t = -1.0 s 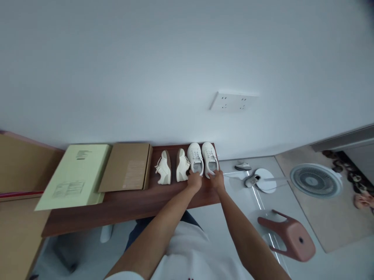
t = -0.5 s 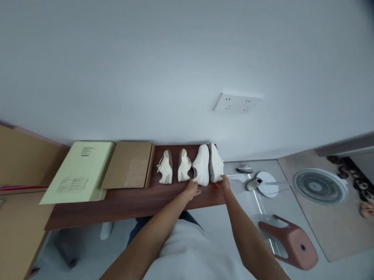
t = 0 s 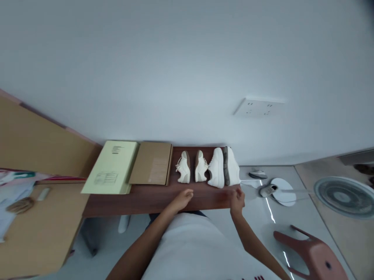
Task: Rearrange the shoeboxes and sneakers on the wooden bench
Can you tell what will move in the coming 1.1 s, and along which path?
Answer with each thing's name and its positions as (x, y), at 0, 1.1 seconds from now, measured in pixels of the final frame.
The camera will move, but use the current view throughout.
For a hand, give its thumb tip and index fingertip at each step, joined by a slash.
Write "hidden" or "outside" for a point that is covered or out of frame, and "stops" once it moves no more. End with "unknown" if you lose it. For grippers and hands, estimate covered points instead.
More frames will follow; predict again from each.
left hand: (193, 194)/(193, 193) (75, 187)/(79, 183)

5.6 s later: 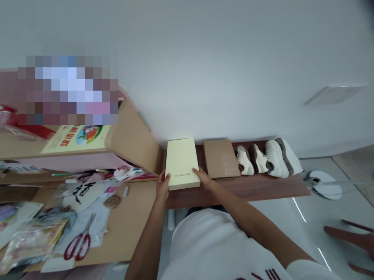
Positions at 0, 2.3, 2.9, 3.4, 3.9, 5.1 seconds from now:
left hand: (169, 173)/(166, 171) (214, 161)/(210, 160) (221, 166)/(213, 161) (214, 170)/(212, 172) (211, 173)/(209, 174) (208, 174)/(203, 171)
right hand: (193, 169)/(191, 166) (230, 162)/(228, 160) unknown

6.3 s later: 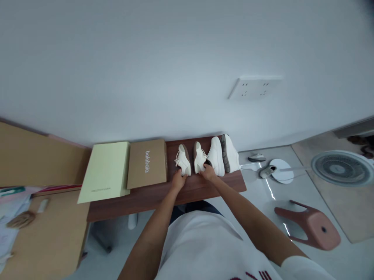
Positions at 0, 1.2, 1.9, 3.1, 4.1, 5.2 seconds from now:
small cream child's sneaker (right foot): (199, 158) (192, 152) (190, 153) stops
white lace-up sneaker (left foot): (216, 157) (216, 157) (216, 157) (214, 156) (212, 149) (210, 151)
right hand: (200, 172)/(201, 167) (191, 166)/(191, 163) (189, 169)/(189, 164) (233, 172)/(236, 164) (230, 167)/(231, 162) (227, 168)/(227, 166)

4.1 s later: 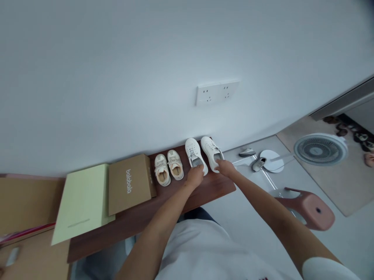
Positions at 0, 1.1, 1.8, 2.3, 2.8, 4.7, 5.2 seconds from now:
left hand: (203, 174)/(203, 171) (202, 175)/(203, 173) (171, 190)/(173, 192) (69, 238)/(65, 236) (66, 226)/(75, 227) (108, 214)/(109, 203) (150, 208)/(146, 193)
right hand: (216, 170)/(216, 165) (213, 171)/(213, 169) (205, 179)/(205, 174) (131, 224)/(132, 211) (93, 231)/(101, 215) (140, 195)/(138, 199) (167, 185)/(167, 175)

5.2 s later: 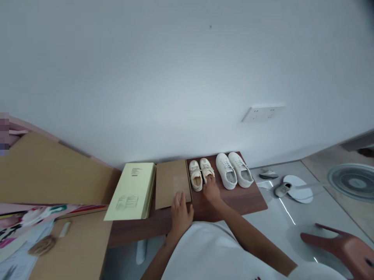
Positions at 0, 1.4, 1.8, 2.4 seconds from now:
left hand: (189, 206)/(186, 191) (232, 182)/(233, 181) unknown
right hand: (202, 188)/(201, 180) (255, 178)/(253, 177) unknown

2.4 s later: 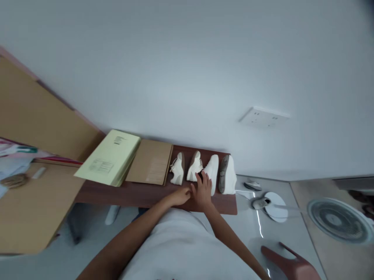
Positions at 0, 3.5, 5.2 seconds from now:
left hand: (190, 195)/(194, 194) (81, 159)/(95, 165) unknown
right hand: (195, 184)/(200, 173) (114, 168)/(133, 163) (102, 170)/(125, 161)

